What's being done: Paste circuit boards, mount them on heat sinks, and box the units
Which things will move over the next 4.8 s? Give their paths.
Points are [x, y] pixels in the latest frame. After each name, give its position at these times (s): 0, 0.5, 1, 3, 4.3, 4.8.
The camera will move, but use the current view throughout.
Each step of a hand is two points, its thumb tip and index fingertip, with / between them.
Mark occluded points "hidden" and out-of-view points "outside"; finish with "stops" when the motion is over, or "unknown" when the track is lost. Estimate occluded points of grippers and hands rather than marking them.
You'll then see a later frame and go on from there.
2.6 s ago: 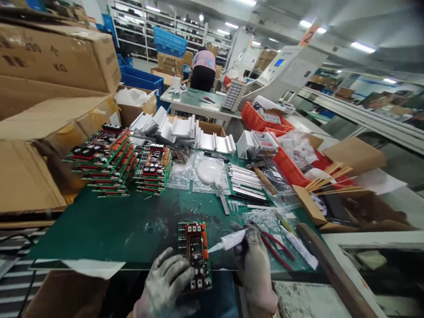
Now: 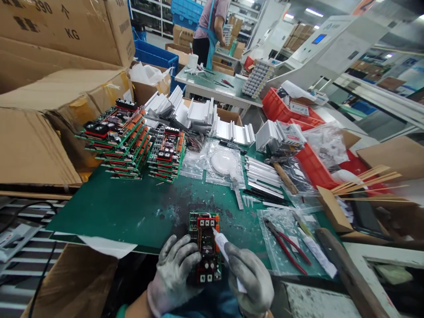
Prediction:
white paste tube: [227, 252] [199, 243] [243, 255] hidden [244, 226] [246, 229]
left hand: [208, 277]/[201, 258] [195, 269]/[199, 251] [209, 275]/[201, 258] [208, 274]/[202, 256] [209, 269]/[198, 266] [210, 271]/[197, 268]
right hand: [231, 268]/[223, 261] [194, 280]/[183, 268] [263, 264]/[253, 254] unknown

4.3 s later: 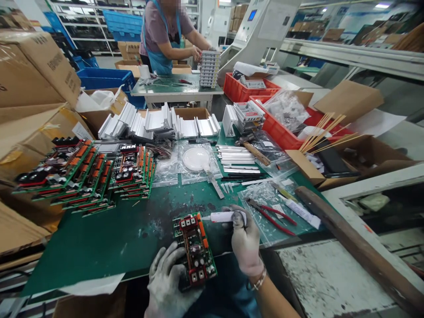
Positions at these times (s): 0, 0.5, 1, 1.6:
white paste tube: [224, 217] [227, 219] [230, 228] [232, 235]
right hand: [235, 211]/[228, 207] [238, 213]/[232, 208] [241, 222]/[234, 218] [244, 231]/[236, 226]

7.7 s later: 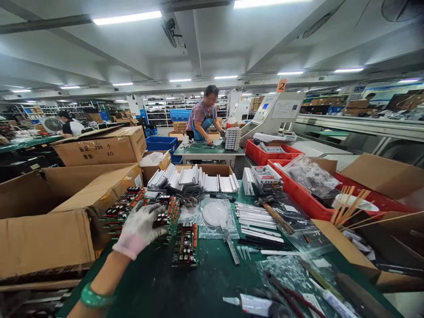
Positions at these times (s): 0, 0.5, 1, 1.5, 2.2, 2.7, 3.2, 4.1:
white paste tube: hidden hidden [229, 317] outside [250, 291] [232, 280] [218, 284] outside
red and green circuit board: [162, 212] [174, 240] [207, 312] [201, 301] [210, 317] outside stops
left hand: [163, 227]/[164, 210] [173, 260]/[177, 250] outside/[204, 295] outside outside outside outside outside

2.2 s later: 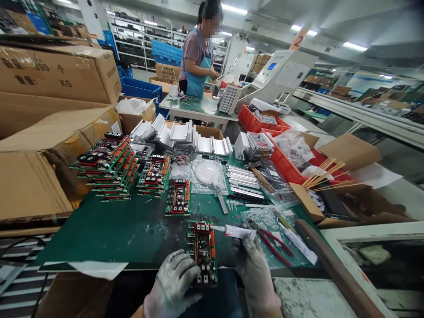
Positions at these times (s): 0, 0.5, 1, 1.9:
white paste tube: [237, 232] [226, 226] [214, 229] [221, 254]
left hand: [204, 290]/[199, 273] [204, 285]/[200, 261] stops
right hand: [242, 237]/[237, 232] [236, 222]/[228, 218] [218, 228]/[215, 221] [223, 267]/[218, 256]

